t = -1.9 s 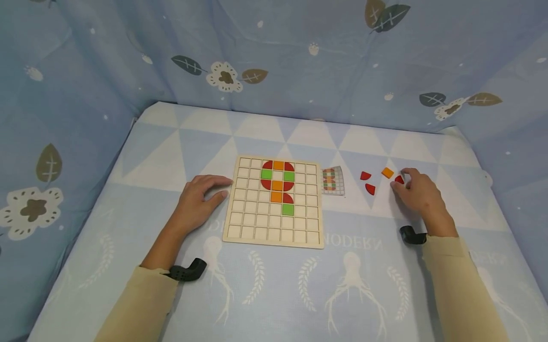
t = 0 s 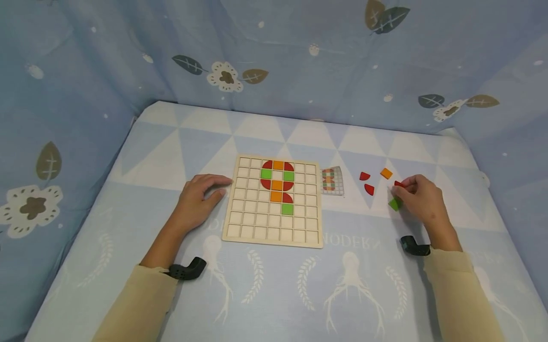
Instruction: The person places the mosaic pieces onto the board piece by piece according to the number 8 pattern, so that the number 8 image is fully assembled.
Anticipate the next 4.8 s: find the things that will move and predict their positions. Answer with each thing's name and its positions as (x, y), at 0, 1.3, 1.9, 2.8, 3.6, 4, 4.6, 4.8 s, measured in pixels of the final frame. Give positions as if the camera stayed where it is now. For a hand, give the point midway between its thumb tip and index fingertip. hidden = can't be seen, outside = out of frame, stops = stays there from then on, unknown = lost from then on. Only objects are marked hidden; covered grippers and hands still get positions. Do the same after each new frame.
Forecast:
red quarter-circle tile: (399, 184) (288, 221) stops
orange square tile: (386, 174) (386, 174) (386, 174) (386, 174) (386, 174) (386, 172) (385, 172) (376, 169)
right hand: (396, 187) (290, 219) (288, 220) (323, 205) (387, 170) (387, 175) (387, 172) (378, 169)

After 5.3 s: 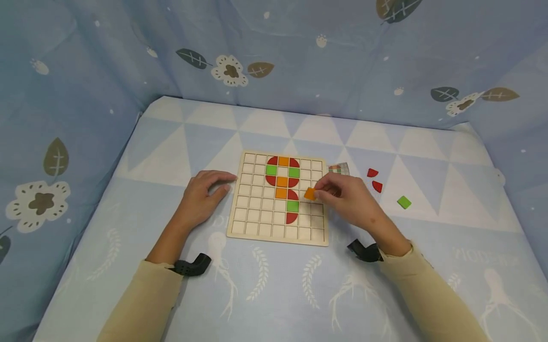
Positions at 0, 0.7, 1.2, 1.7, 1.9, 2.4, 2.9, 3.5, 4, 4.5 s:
orange square tile: (310, 194) (280, 213) stops
red quarter-circle tile: (378, 186) (378, 186) (378, 186) (378, 186) (378, 186) (378, 186) (378, 186) (376, 198) stops
right hand: (314, 193) (280, 213) (279, 218) (286, 217) (309, 211) (370, 197) (377, 189) (379, 196) (373, 200) (374, 202)

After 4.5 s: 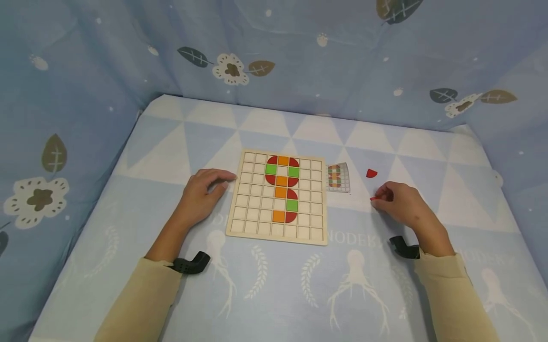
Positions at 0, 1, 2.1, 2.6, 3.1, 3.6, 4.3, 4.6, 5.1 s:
red quarter-circle tile: (375, 199) (355, 198) (268, 190) stops
right hand: (373, 202) (352, 200) (264, 187) (263, 189) (265, 192) (271, 201) (364, 202) (389, 203) (402, 205)

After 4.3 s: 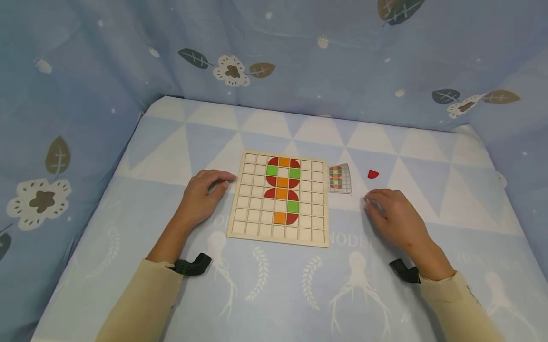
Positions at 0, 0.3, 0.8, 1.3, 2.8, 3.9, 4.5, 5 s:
green square tile: (401, 204) (401, 204) (403, 202) (402, 201) (276, 196) (266, 204) stops
right hand: (365, 203) (390, 204) (403, 206) (404, 207) (277, 196) (271, 204) (317, 191) (368, 172)

